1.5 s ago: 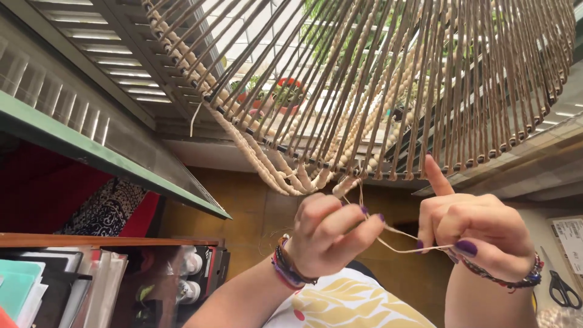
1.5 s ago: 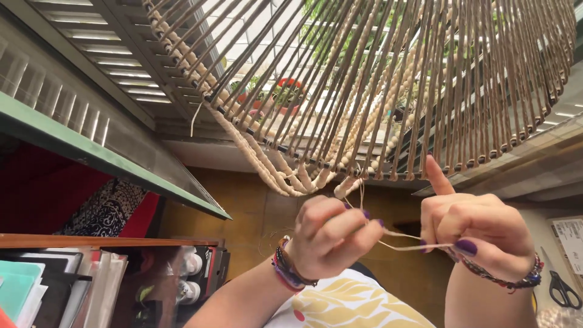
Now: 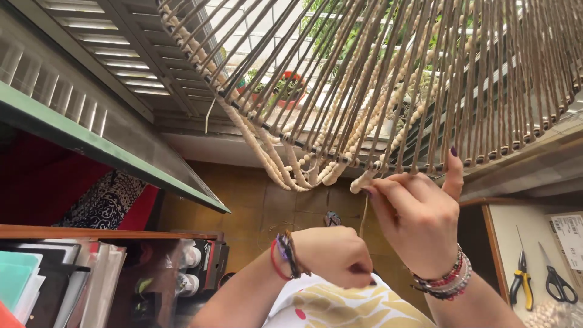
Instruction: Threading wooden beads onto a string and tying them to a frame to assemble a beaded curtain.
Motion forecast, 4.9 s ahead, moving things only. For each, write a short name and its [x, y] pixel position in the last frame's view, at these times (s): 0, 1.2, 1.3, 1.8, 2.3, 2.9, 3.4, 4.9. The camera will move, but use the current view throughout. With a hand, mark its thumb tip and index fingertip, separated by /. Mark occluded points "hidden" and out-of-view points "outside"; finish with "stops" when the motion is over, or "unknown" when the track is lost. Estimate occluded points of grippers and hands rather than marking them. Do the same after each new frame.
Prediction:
round corded frame with bead strands: [383, 82] [378, 82] [378, 79] [375, 78] [348, 86] [366, 85] [351, 85] [380, 91]
beige string: [364, 217] [455, 201] [470, 208] [482, 255] [457, 219] [443, 201] [430, 203] [442, 234]
left hand: [364, 276]/[345, 272] [406, 175]/[410, 191] [407, 174]/[407, 190] [437, 243]/[436, 226] [394, 292]/[387, 255] [386, 204]/[387, 201] [386, 200]/[404, 214] [371, 200]/[375, 200]
right hand: [369, 184]/[376, 190] [440, 274]/[424, 280] [479, 288]/[456, 296] [505, 297]/[467, 279] [460, 262]/[448, 252] [461, 213]/[447, 227] [423, 210]/[416, 213] [482, 259]/[422, 239]

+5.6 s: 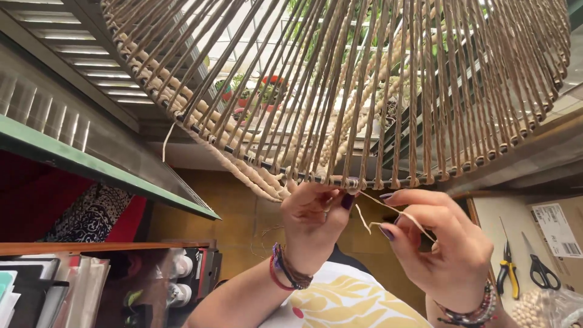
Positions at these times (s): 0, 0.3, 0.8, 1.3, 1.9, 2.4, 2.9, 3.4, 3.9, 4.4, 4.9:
round corded frame with bead strands: [337, 91] [335, 87] [353, 95] [351, 92] [326, 89] [332, 92] [347, 104] [344, 79] [372, 66] [373, 69] [387, 62]
beige string: [387, 208] [365, 196] [375, 225] [380, 226] [391, 244] [406, 236] [350, 264] [350, 264] [350, 264] hidden hidden
left hand: [347, 201]/[339, 192] [339, 195]/[336, 191] [351, 211]/[340, 198] [364, 210]/[382, 207] [386, 198]/[398, 198] [384, 194]/[399, 200] [338, 226]/[361, 220] [296, 215]/[302, 224] [441, 233]/[448, 214] [260, 175]/[263, 176] [477, 219]/[481, 199]
right hand: [389, 223]/[404, 225] [382, 208]/[377, 203] [405, 244]/[380, 239] [392, 266]/[368, 256] [380, 285]/[361, 273] [362, 261]/[343, 249] [446, 238]/[445, 225] [515, 170]/[515, 160] [433, 207]/[433, 193] [553, 143]/[562, 124] [473, 173]/[479, 166]

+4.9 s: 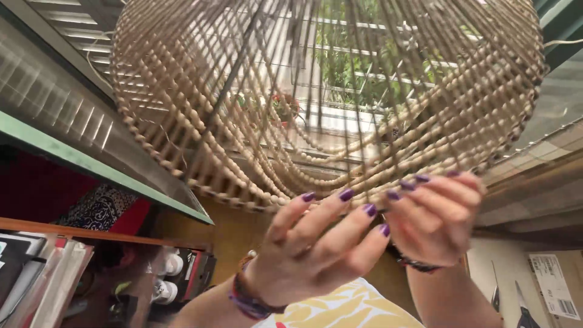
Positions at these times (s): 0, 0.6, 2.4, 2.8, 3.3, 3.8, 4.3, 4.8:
round corded frame with bead strands: [328, 96] [318, 105] [357, 178] stops
long beige string: hidden [347, 248] [406, 246] [445, 278] outside outside outside outside
left hand: [368, 248]/[375, 229] [219, 202]/[230, 207] outside/[420, 313] outside outside outside outside outside
right hand: [391, 206]/[396, 200] [481, 180]/[475, 173] [425, 238]/[421, 229] outside outside outside outside outside

